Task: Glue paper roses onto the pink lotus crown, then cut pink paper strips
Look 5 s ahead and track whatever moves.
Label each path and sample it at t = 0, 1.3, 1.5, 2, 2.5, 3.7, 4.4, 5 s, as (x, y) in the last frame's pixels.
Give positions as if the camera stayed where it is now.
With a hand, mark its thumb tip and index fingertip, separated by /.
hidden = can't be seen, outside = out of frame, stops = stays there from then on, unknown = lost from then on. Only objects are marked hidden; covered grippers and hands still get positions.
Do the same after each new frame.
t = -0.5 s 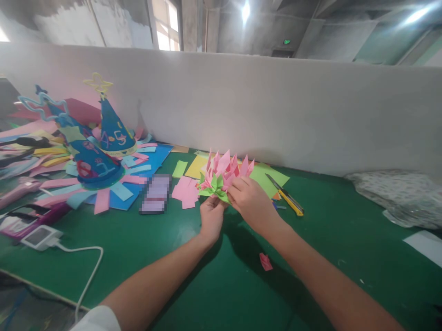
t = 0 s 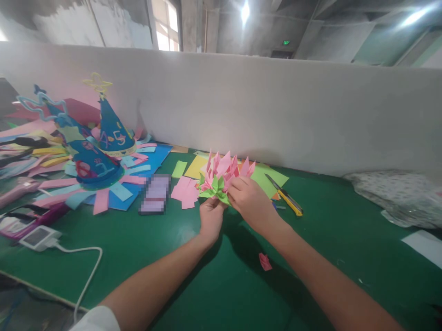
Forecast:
pink paper lotus crown: (224, 177) (214, 175) (213, 176) (216, 177) (218, 176) (235, 181) (234, 180) (231, 180)
blue hot glue gun: (275, 209) (275, 209) (275, 209) (278, 212) (301, 201) (277, 220) (270, 221) (297, 206)
left hand: (230, 200)/(228, 198) (228, 195)/(209, 180) (225, 192)/(214, 181) (233, 197)/(225, 186) (224, 190)/(219, 181) (234, 197)/(237, 197) (231, 196)/(235, 194) (224, 191)/(225, 187)
right hand: (230, 190)/(231, 199) (280, 218)/(287, 218) (274, 222)/(277, 218) (281, 220)/(277, 218) (289, 217)/(287, 223) (265, 225)/(265, 228) (269, 229)/(267, 228) (286, 215)/(281, 219)

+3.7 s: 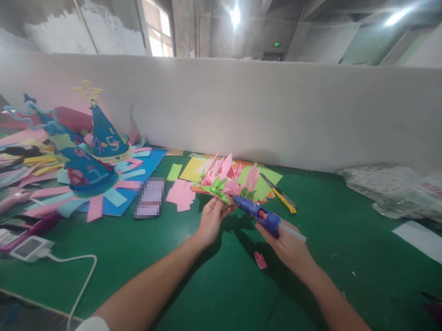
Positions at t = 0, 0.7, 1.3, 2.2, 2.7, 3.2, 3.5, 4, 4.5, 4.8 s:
pink paper lotus crown: (227, 181) (227, 181) (224, 181) (210, 176) (212, 176) stops
pink paper rose: (260, 260) (260, 260) (260, 260) (260, 260) (260, 261) (250, 262) (243, 255) (224, 192) (223, 191) (222, 189)
blue hot glue gun: (262, 217) (259, 218) (284, 203) (272, 216) stops
left hand: (227, 197)/(230, 197) (224, 196)/(228, 195) (217, 192)/(218, 187) (214, 191)/(214, 189) (215, 192)/(216, 189) (216, 193)/(217, 192) (216, 193)/(217, 192) (219, 195)/(220, 191) (224, 199)/(224, 193) (223, 195)/(224, 191)
right hand: (258, 223)/(259, 227) (263, 227)/(261, 227) (278, 212)/(274, 216) (271, 218)/(276, 222) (264, 257)/(263, 260) (253, 255)/(253, 262) (249, 247)/(250, 254) (233, 188)/(231, 193) (228, 192)/(228, 199) (224, 194)/(225, 199)

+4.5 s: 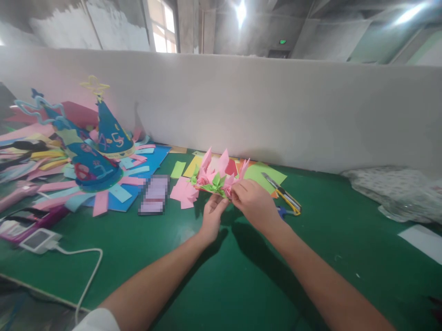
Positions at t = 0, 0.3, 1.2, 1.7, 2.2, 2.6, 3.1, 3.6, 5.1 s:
pink paper lotus crown: (220, 176) (219, 175) (219, 176) (216, 174) (214, 176) (214, 177) (216, 178) (227, 179) (206, 132)
pink paper rose: (228, 189) (227, 187) (226, 186) (224, 184) (221, 183) (220, 185) (220, 184) (227, 185) hidden
left hand: (229, 197)/(229, 192) (229, 194)/(229, 190) (227, 194)/(229, 191) (226, 191)/(227, 190) (217, 188)/(219, 186) (219, 188)/(217, 181) (220, 187)/(219, 186) (226, 189)/(226, 186) (212, 183)/(213, 179)
right hand: (233, 190)/(233, 197) (229, 193)/(230, 197) (228, 193)/(227, 194) (228, 190)/(227, 193) (288, 223)/(289, 222) (289, 221)/(293, 226) (296, 222)/(295, 228) (244, 210)/(258, 180) (209, 153)/(207, 138)

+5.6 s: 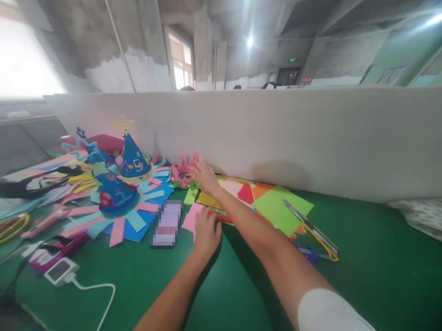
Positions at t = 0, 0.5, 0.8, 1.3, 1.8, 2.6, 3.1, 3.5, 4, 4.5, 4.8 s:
blue hot glue gun: (306, 253) (306, 253) (304, 258) (367, 245) (370, 240) stops
yellow utility knife: (316, 235) (316, 235) (316, 235) (316, 235) (316, 235) (333, 232) (337, 240) stops
green and orange paper sheets: (280, 208) (280, 208) (280, 208) (280, 208) (280, 208) (280, 208) (280, 208) (280, 208) (284, 201) (251, 189) (244, 201)
left hand: (215, 223)/(219, 218) (221, 224)/(227, 220) (224, 225)/(230, 222) (226, 228)/(232, 226) (229, 232)/(236, 230) (230, 232)/(237, 230) (234, 235)/(240, 235) (235, 234)/(239, 235) (236, 233)/(238, 234) (240, 223)/(242, 219) (239, 205)/(240, 208)
right hand: (197, 182)/(189, 169) (295, 235)/(302, 229) (305, 271)/(313, 269) (361, 260)/(369, 255) (368, 243)/(376, 251) (342, 245)/(341, 236) (303, 241)/(299, 231) (268, 226)/(271, 207) (283, 213)/(274, 208) (273, 203)/(259, 193) (265, 207)/(257, 207)

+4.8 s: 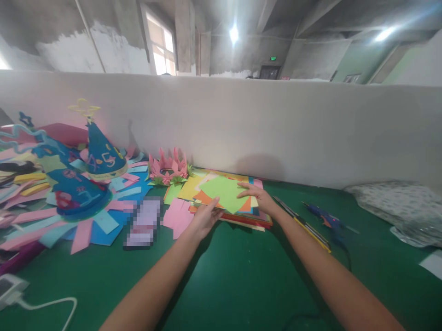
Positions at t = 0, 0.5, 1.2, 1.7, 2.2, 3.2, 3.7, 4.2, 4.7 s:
green and orange paper sheets: (224, 193) (219, 181) (227, 185) (233, 186) (229, 187) (227, 187) (226, 181) (229, 184) (232, 183)
stack of colored paper: (230, 211) (230, 211) (230, 211) (230, 211) (230, 211) (230, 211) (230, 200) stops
left hand: (219, 198)/(221, 200) (216, 191)/(215, 192) (204, 186)/(198, 175) (205, 184)/(196, 172) (218, 199)/(219, 186) (230, 202)/(223, 191) (225, 188)/(220, 193) (229, 198)/(225, 194) (230, 206)/(229, 199)

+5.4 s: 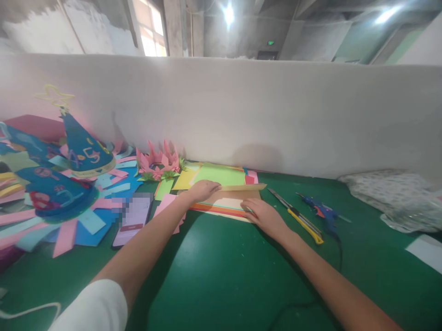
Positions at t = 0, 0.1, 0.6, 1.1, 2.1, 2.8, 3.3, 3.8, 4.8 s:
left hand: (221, 188)/(219, 190) (222, 189)/(220, 190) (226, 191)/(227, 190) (223, 194)/(229, 195) (225, 197)/(232, 196) (232, 205)/(232, 202) (235, 201)/(232, 201) (229, 192)/(227, 198) (235, 200)/(232, 196)
right hand: (243, 213)/(240, 209) (243, 212)/(239, 207) (244, 217)/(239, 207) (251, 213)/(242, 205) (259, 220)/(256, 216) (253, 199)/(249, 199) (253, 197)/(248, 200) (257, 208)/(253, 198) (246, 192)/(250, 186)

